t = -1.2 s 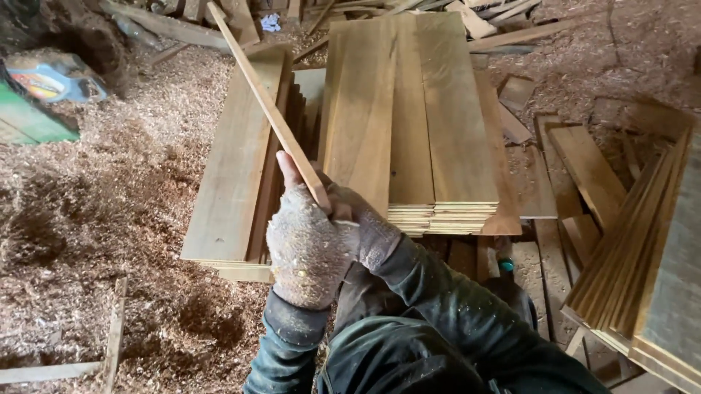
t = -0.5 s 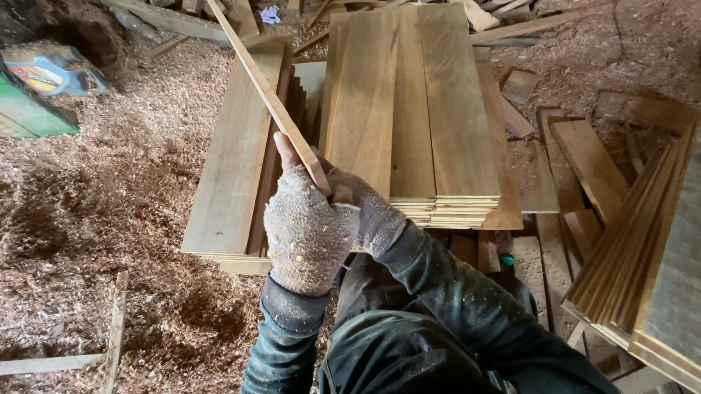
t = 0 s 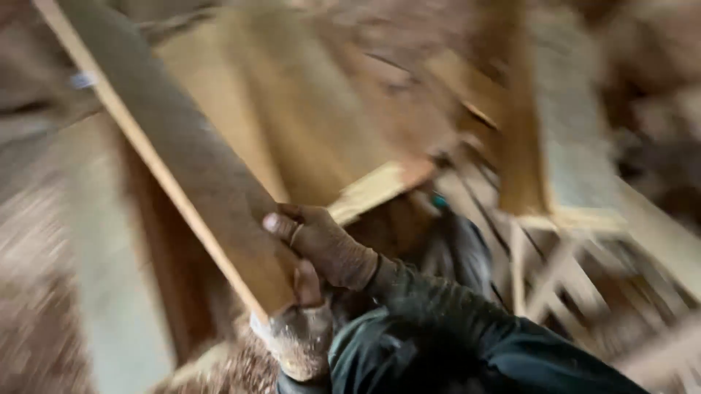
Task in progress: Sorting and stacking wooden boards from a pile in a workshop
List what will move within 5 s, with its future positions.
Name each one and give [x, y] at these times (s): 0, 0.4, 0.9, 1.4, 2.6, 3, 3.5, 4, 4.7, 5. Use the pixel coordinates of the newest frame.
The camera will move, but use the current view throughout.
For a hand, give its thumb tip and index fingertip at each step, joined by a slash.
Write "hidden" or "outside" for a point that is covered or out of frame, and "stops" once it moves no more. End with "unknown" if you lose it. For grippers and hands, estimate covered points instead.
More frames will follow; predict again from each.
grey-brown wooden board: [175, 159] [486, 140] [593, 143] [585, 126] stops
reddish-tan board with dark streak: [381, 106] [381, 106] [381, 106] [381, 106] [374, 97] [382, 106] [380, 97] [317, 100] [320, 99] [317, 88]
left hand: [309, 269]/[285, 257] [501, 275]/[504, 274] [605, 255]/[594, 252] [450, 239]/[454, 246] [382, 249]/[383, 252] [388, 249]/[388, 253] [470, 227]/[432, 192] [389, 207]/[341, 173] [383, 208]/[338, 163] [379, 185]/[334, 140]
right hand: [261, 219]/[260, 209] [515, 208]/[524, 201] [623, 199]/[635, 210] [457, 187]/[472, 160] [421, 137]/[428, 129] [437, 132]/[438, 144] [445, 169]/[439, 176] [362, 172]/[353, 180] [352, 193]/[345, 192] [352, 155]/[338, 183]

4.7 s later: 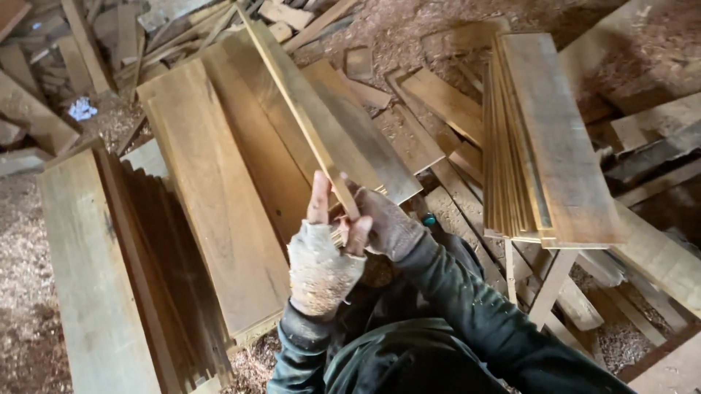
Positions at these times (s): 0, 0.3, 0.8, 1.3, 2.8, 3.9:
reddish-tan board with dark streak: [299, 113] [296, 102] [271, 158] [214, 185] stops
grey and tan wooden board: [364, 129] [364, 129] [364, 129] [364, 129] [369, 97] [284, 112]
left hand: [369, 218]/[320, 173] [364, 195]/[315, 149] [291, 267]/[287, 283] [328, 351]/[360, 358] [385, 265]/[382, 273] [343, 186]/[290, 151]
right hand: [335, 205]/[328, 205] [334, 166]/[321, 196] [301, 215]/[293, 194] [312, 201]/[318, 180] [413, 148]/[415, 155] [321, 202]/[317, 180]

